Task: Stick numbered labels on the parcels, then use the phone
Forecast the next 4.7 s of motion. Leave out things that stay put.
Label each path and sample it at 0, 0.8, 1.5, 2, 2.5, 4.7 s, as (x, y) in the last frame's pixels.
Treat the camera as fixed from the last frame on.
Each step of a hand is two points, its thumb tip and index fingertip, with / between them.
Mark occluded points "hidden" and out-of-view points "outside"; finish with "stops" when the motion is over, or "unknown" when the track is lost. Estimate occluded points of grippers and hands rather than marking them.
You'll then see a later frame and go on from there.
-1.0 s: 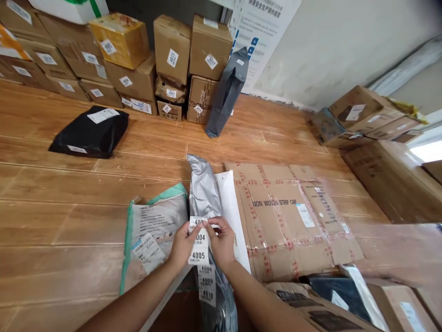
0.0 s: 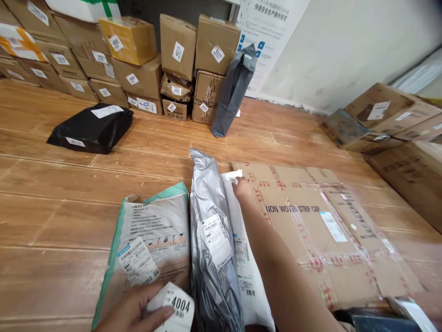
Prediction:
strip of numbered labels on white backing: (181, 289) (182, 286) outside outside outside outside
white number label 4004: (186, 277) (188, 251) (214, 167) (209, 170) (211, 166) (211, 166)
white number label 4005: hidden (185, 276) outside (108, 325) outside hidden
white number label 4006: hidden (181, 303) outside outside outside hidden
right hand: (232, 180)/(232, 177) (188, 246)/(191, 241) (219, 166)/(218, 165) (210, 173)/(211, 170) outside unknown

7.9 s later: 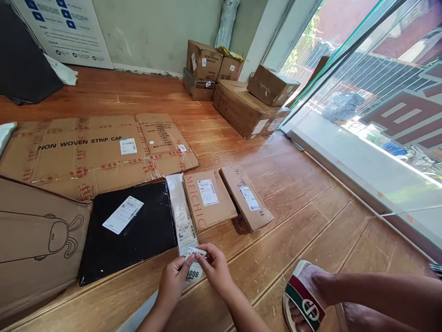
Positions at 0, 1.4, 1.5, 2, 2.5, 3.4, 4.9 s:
strip of numbered labels on white backing: (193, 272) (195, 304) (194, 309) (184, 299) (174, 274) (141, 294) (153, 322)
white number label 4007: (196, 253) (214, 228) (216, 228) hidden hidden hidden hidden
white number label 4008: (193, 274) (197, 277) (197, 281) (186, 269) (176, 201) (170, 181) (165, 185)
white number label 4009: hidden (195, 298) (196, 303) (185, 292) (177, 257) (144, 277) (155, 259)
white number label 4010: hidden (193, 323) (193, 330) (180, 314) (175, 276) (139, 299) (147, 296)
left hand: (194, 256)/(193, 271) (201, 275)/(196, 282) (200, 279)/(196, 286) (188, 267)/(189, 272) (175, 254)/(175, 260) (137, 273)/(145, 280) (154, 288)/(152, 304)
right hand: (196, 254)/(194, 251) (213, 226)/(214, 227) (213, 225)/(217, 225) (187, 265)/(187, 265) (180, 200)/(176, 201) (176, 178)/(176, 178) (157, 258)/(158, 262)

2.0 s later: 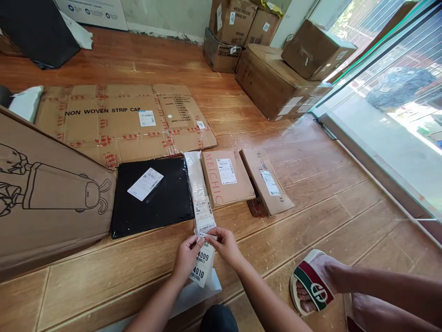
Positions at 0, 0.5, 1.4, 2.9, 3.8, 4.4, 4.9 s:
strip of numbered labels on white backing: (202, 263) (193, 241) (164, 253) (173, 275) outside hidden hidden
white number label 4008: (205, 239) (197, 176) (188, 157) (185, 160) (185, 160) hidden hidden
white number label 4009: (202, 257) (196, 228) (166, 240) (174, 227) (166, 229) hidden hidden
white number label 4010: (198, 274) (194, 244) (163, 257) (168, 256) outside hidden hidden
left hand: (206, 237)/(206, 242) (195, 225)/(193, 230) (161, 236)/(167, 243) (174, 250)/(172, 262) unknown
right hand: (205, 236)/(204, 235) (199, 176)/(195, 177) (194, 155)/(193, 155) (176, 226)/(176, 230) (163, 228)/(169, 231) unknown

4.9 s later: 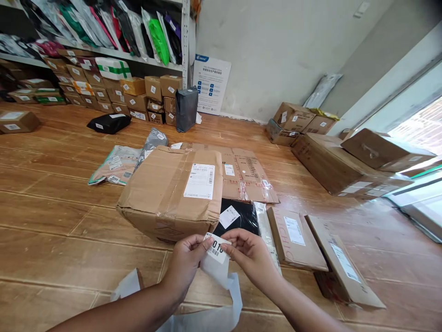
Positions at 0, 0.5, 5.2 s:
strip of numbered labels on white backing: (216, 266) (209, 275) hidden
white number label 4010: (217, 247) (208, 256) hidden
left hand: (216, 240)/(213, 250) (212, 242)/(193, 256) unknown
right hand: (219, 246)/(220, 243) (214, 257)/(213, 260) unknown

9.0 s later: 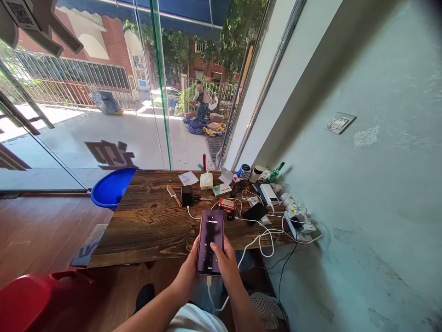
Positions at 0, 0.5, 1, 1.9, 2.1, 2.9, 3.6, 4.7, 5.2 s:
smartphone with white cable: (211, 243) (211, 242) (212, 245) (212, 245) (212, 244) (210, 246) (213, 250) (210, 250) (214, 251)
left hand: (198, 241)/(206, 232) (207, 265)/(202, 231) (205, 281)/(201, 231) (202, 273)/(202, 233) (202, 273)/(204, 233) (199, 274)/(202, 235) (201, 273)/(203, 235) (206, 267)/(200, 238) (205, 279)/(204, 237)

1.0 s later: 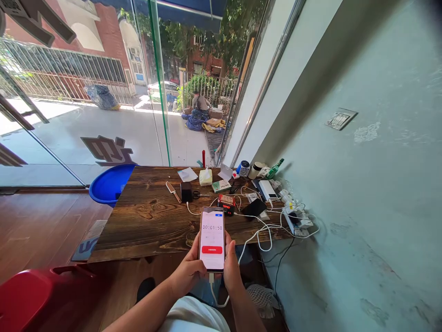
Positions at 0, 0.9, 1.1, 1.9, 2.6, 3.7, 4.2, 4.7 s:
left hand: (205, 275)/(201, 227) (202, 267)/(202, 229) (202, 268)/(203, 228) (199, 268)/(201, 230) (201, 268)/(202, 231) (206, 261)/(200, 234) (205, 273)/(203, 232) (202, 266)/(203, 228)
right hand: (234, 239)/(219, 226) (219, 245)/(219, 234) (212, 247)/(219, 236) (220, 253)/(221, 228) (225, 236)/(217, 226) (213, 263)/(212, 236) (227, 229)/(218, 229) (227, 259)/(226, 236)

